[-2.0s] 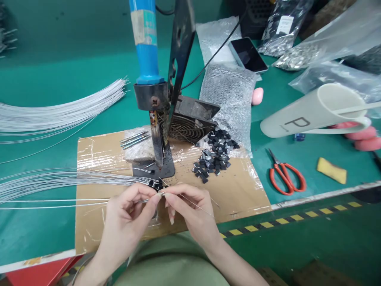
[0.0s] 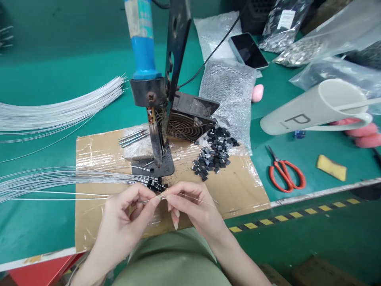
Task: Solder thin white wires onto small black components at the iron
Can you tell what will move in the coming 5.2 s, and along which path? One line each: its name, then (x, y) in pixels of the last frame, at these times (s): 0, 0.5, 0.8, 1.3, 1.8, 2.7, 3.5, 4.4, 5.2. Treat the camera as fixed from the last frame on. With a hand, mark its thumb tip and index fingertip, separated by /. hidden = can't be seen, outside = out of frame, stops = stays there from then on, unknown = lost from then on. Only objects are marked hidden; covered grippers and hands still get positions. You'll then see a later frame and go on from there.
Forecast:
thin solder wire: (192, 198) (191, 198) (190, 199) (190, 199) (191, 198) (191, 200) (192, 196) (228, 200) (219, 196)
pair of thin white wires: (80, 197) (80, 198) (80, 200) (80, 203) (80, 205) (81, 205) (81, 202) stops
small black component: hidden hidden hidden hidden hidden hidden hidden (204, 178) (192, 180)
left hand: (157, 196)/(157, 207) (157, 196)/(157, 205) (157, 194)/(158, 203) (156, 194)/(158, 203) (155, 192)/(157, 200) (157, 194)/(159, 201) (157, 195)/(160, 201) (155, 188)/(156, 188) (155, 188)/(158, 192)
right hand: (167, 198)/(164, 202) (167, 193)/(163, 198) (167, 192)/(163, 196) (167, 190)/(163, 196) (171, 188)/(162, 185) (166, 194)/(164, 199) (169, 193)/(166, 197) (206, 179)/(208, 177) (193, 177)/(187, 179)

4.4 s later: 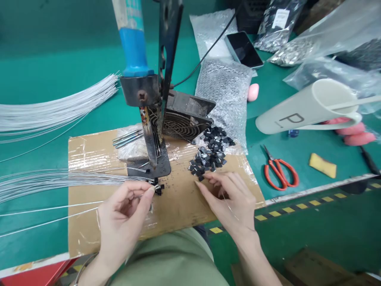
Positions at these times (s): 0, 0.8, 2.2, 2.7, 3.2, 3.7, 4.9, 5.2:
thin solder wire: (225, 200) (215, 197) (193, 203) (192, 205) (186, 197) stops
pair of thin white wires: (74, 210) (74, 207) (77, 198) (77, 192) (75, 188) (75, 185) stops
small black component: (201, 178) (188, 181) (160, 187) (157, 181) (154, 174) (153, 170) stops
left hand: (151, 190)/(152, 190) (151, 190)/(154, 194) (156, 191)/(157, 195) (154, 184)/(153, 188) (152, 176)/(150, 181) (151, 173)/(150, 177) stops
right hand: (203, 180)/(205, 177) (189, 178)/(184, 180) (172, 185)/(159, 181) (179, 187)/(180, 199) (170, 186)/(175, 195) (169, 183)/(175, 192) stops

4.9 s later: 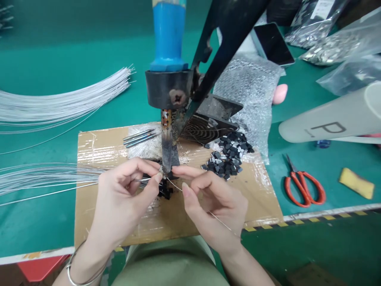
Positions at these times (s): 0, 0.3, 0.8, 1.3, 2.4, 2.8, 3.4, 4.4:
thin solder wire: (200, 203) (200, 204) (200, 207) (200, 208) (199, 209) (198, 209) (198, 211) (197, 212)
right hand: (180, 188)/(186, 201) (180, 189)/(185, 201) (179, 190)/(185, 201) (179, 190)/(186, 202) (180, 189)/(185, 203) (178, 189)/(182, 202) (178, 189)/(181, 201) (177, 189)/(179, 199)

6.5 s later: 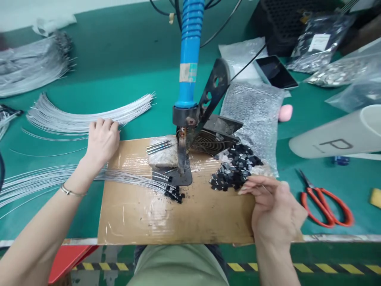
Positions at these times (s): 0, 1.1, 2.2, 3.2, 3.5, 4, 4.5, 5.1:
thin solder wire: (269, 192) (248, 211) (209, 218) (212, 207) stops
pair of thin white wires: hidden (99, 189) (110, 192) (117, 189) (117, 189) (118, 190) (117, 189) (116, 193)
left hand: (118, 132)/(120, 134) (110, 191)/(104, 201) (161, 208)/(164, 193) (179, 198)/(178, 206) (179, 197)/(178, 206) (180, 201)/(178, 211) (180, 198)/(179, 206) (177, 194)/(177, 202)
right hand: (280, 182)/(253, 180) (233, 193)/(219, 203) (182, 205)/(186, 217) (186, 198)/(182, 198) (187, 198)/(183, 199) (189, 199)/(189, 206) (191, 197)/(186, 202) (189, 195)/(182, 197)

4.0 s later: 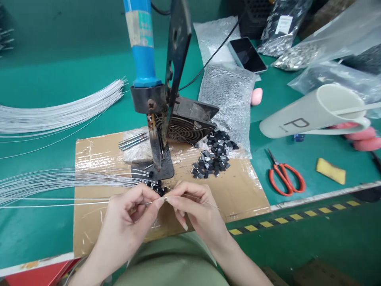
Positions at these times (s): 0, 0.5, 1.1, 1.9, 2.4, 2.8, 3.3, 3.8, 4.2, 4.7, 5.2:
thin solder wire: (194, 199) (193, 199) (191, 199) (193, 198) (191, 198) (192, 200) (226, 199) (221, 202) (226, 205) (213, 191) (198, 193)
small black component: hidden hidden hidden hidden hidden hidden hidden (194, 178) (196, 177) (186, 181) (164, 186)
left hand: (161, 199)/(159, 209) (160, 196)/(160, 204) (156, 192)/(158, 201) (158, 197)/(159, 205) (157, 195)/(158, 200) (158, 194)/(159, 200) (154, 188)/(155, 189) (157, 191)/(159, 192) (157, 191)/(158, 193) (153, 188)/(155, 191) (157, 190)/(159, 193)
right hand: (169, 196)/(170, 203) (170, 194)/(166, 200) (169, 193)/(163, 195) (167, 195)/(167, 201) (168, 193)/(165, 197) (171, 192)/(166, 197) (216, 178)/(193, 177) (196, 179)/(194, 178) (200, 179)/(198, 182) (185, 178)/(186, 184) (167, 183)/(165, 184)

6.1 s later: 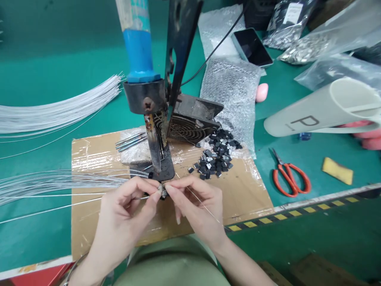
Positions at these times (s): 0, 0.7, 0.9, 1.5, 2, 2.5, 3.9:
thin solder wire: (200, 202) (195, 210) (191, 210) (190, 202) stops
pair of thin white wires: (80, 199) (77, 196) (77, 194) (79, 189) (78, 188) (76, 188) (73, 189)
small black component: (163, 190) (159, 184) (158, 182) (157, 177) stops
left hand: (159, 194)/(161, 200) (155, 188)/(156, 193) (156, 186)/(157, 191) (154, 178)/(154, 183) stops
right hand: (167, 188)/(167, 193) (183, 195)/(187, 205) (176, 198)/(182, 207) (173, 192)/(180, 201) (174, 191)/(180, 201) (172, 191)/(178, 200) (170, 192)/(177, 201)

